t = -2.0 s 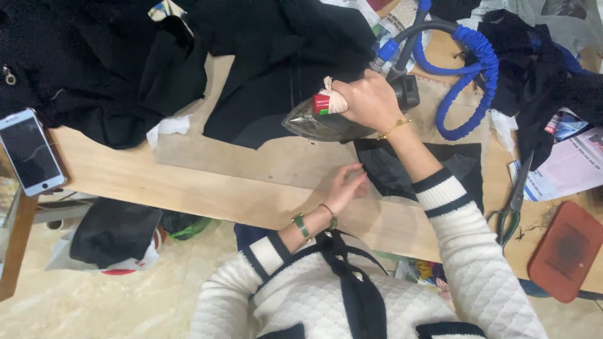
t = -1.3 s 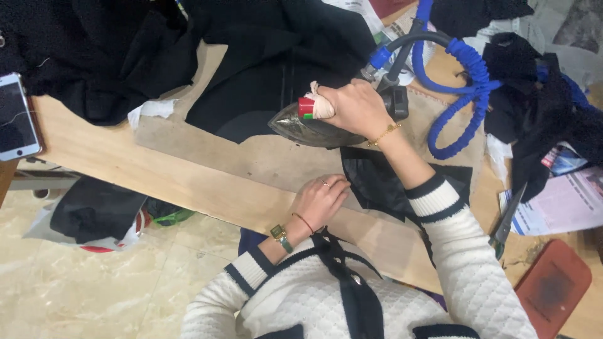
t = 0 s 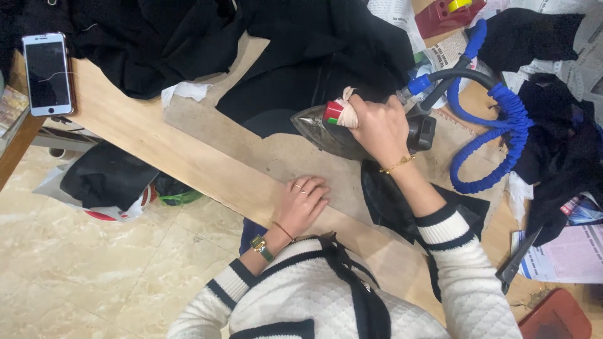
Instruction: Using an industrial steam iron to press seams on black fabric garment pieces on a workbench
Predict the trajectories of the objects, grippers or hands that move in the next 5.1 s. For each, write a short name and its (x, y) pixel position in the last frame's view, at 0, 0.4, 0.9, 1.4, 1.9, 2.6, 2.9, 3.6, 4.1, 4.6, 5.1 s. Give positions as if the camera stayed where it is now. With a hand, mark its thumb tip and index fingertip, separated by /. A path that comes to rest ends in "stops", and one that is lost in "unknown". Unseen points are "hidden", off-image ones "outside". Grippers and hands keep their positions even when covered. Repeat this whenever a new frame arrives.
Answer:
left hand: (329, 200)/(329, 191) (315, 166)/(300, 142) (307, 149)/(289, 122) (307, 148)/(289, 121) (307, 148)/(289, 121) (306, 149)/(289, 122) (305, 149)/(288, 121) (306, 151)/(291, 121) (312, 157)/(296, 128) (297, 153)/(294, 126) (299, 156)/(295, 125)
right hand: (349, 120)/(351, 106) (350, 116)/(350, 104) (347, 112)/(348, 98) (347, 116)/(347, 101) (348, 115)/(347, 101) (347, 115)/(347, 102) (346, 115)/(347, 101) (349, 114)/(349, 96) (349, 100)/(339, 86) (356, 105)/(349, 87) (356, 105)/(354, 88)

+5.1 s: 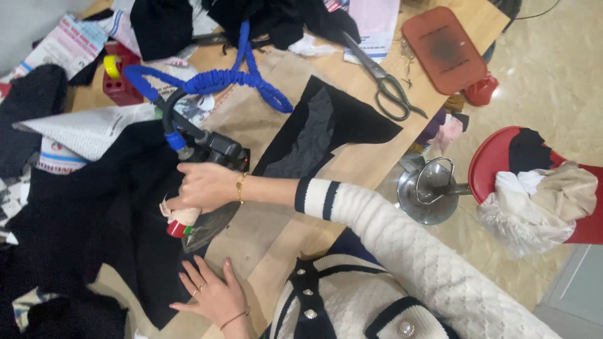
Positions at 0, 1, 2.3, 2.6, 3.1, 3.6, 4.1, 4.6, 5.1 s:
steam iron with blue hose: (209, 191) (205, 197) (201, 203) (201, 205) (195, 208) (186, 229) (182, 250) stops
left hand: (226, 260)/(195, 258) (232, 261)/(196, 263) (226, 269)/(190, 279) (227, 265)/(193, 274) (220, 270)/(190, 280) (214, 290)/(186, 308) (217, 290)/(191, 307) (214, 291)/(187, 308) (214, 292)/(188, 311)
right hand: (186, 202)/(167, 205) (189, 203)/(177, 204) (191, 223)/(166, 204) (199, 223)/(172, 209) (191, 225)/(167, 217) (180, 248)/(156, 243) (175, 271)/(147, 268) (175, 283)/(158, 264) (176, 284)/(161, 261)

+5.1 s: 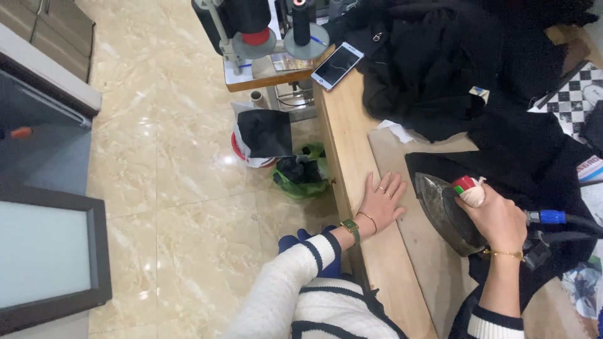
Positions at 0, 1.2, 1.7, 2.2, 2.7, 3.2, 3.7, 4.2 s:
steam iron with blue hose: (476, 218) (475, 214) (492, 233) (510, 256) stops
left hand: (407, 208)/(406, 182) (405, 209)/(404, 183) (425, 222)/(431, 193) (438, 227)/(443, 199) (438, 228)/(447, 202) (434, 218)/(436, 192) (430, 200)/(428, 186) (427, 213)/(429, 192)
right hand: (455, 199)/(475, 198) (459, 199)/(477, 189) (478, 216)/(492, 209) (496, 245)/(509, 237) (498, 245)/(513, 238) (500, 246)/(514, 236) (498, 244)/(513, 234) (498, 243)/(513, 231)

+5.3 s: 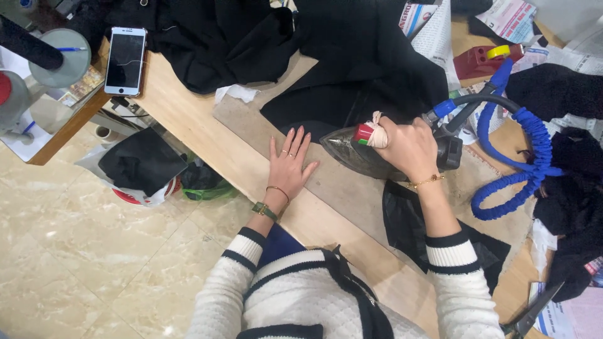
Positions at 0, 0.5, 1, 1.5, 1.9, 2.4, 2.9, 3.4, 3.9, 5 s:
steam iron with blue hose: (389, 148) (388, 147) (388, 148) (386, 147) (372, 138) (370, 136) (369, 136) (368, 136) (368, 136) (373, 141)
right hand: (375, 145)/(380, 125) (374, 144)/(380, 125) (374, 144)/(380, 127) (373, 140)/(378, 122) (357, 126)/(363, 100) (355, 124)/(365, 106) (355, 122)/(364, 106) (353, 122)/(363, 104) (353, 123)/(364, 106) (358, 132)/(363, 110)

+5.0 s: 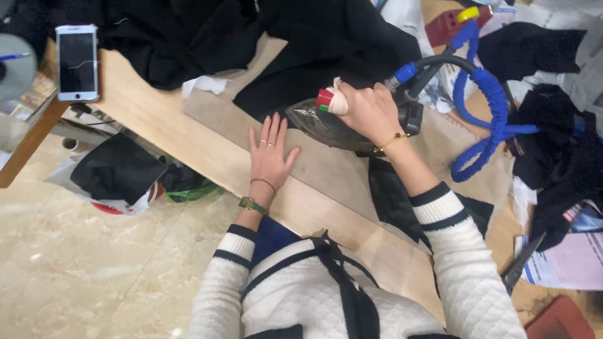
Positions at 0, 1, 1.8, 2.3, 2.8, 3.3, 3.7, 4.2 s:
steam iron with blue hose: (352, 119) (371, 126) (365, 125) (332, 118) (310, 113) (308, 109) (313, 110) (313, 111)
left hand: (300, 148)/(286, 120) (300, 148)/(286, 121) (299, 147)/(283, 120) (282, 147)/(253, 114) (282, 147)/(253, 114) (365, 192)/(356, 182) (365, 194)/(352, 180) (368, 194)/(353, 174)
right hand: (337, 111)/(339, 89) (358, 123)/(362, 106) (352, 120)/(354, 101) (316, 112)/(315, 91) (296, 109)/(290, 85) (294, 105)/(289, 81) (297, 105)/(291, 79) (292, 98)/(298, 81)

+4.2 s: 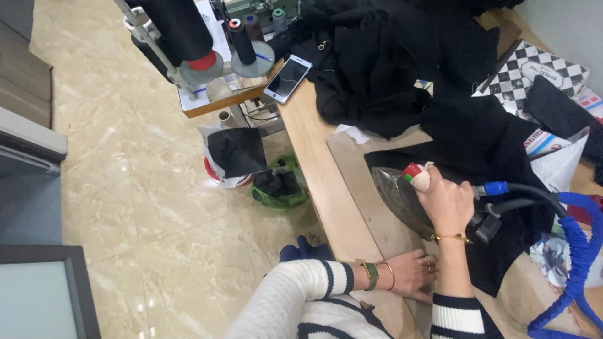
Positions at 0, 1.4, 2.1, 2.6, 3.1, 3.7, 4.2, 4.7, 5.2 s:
steam iron with blue hose: (430, 201) (429, 202) (435, 198) (475, 231) (443, 209) (438, 206) (433, 207) (432, 215) (451, 223)
left hand: (435, 304)/(427, 277) (440, 303)/(433, 286) outside (358, 334)/outside outside (400, 301)/(405, 294) (388, 245)/(399, 246) (390, 241)/(400, 243) (389, 221)/(401, 198)
right hand: (419, 181)/(432, 172) (419, 192)/(428, 173) (438, 206)/(441, 202) (418, 300)/(457, 290) (432, 261)/(450, 248) (431, 187)/(439, 180) (423, 193)/(432, 181) (421, 205)/(428, 190) (448, 210)/(451, 202)

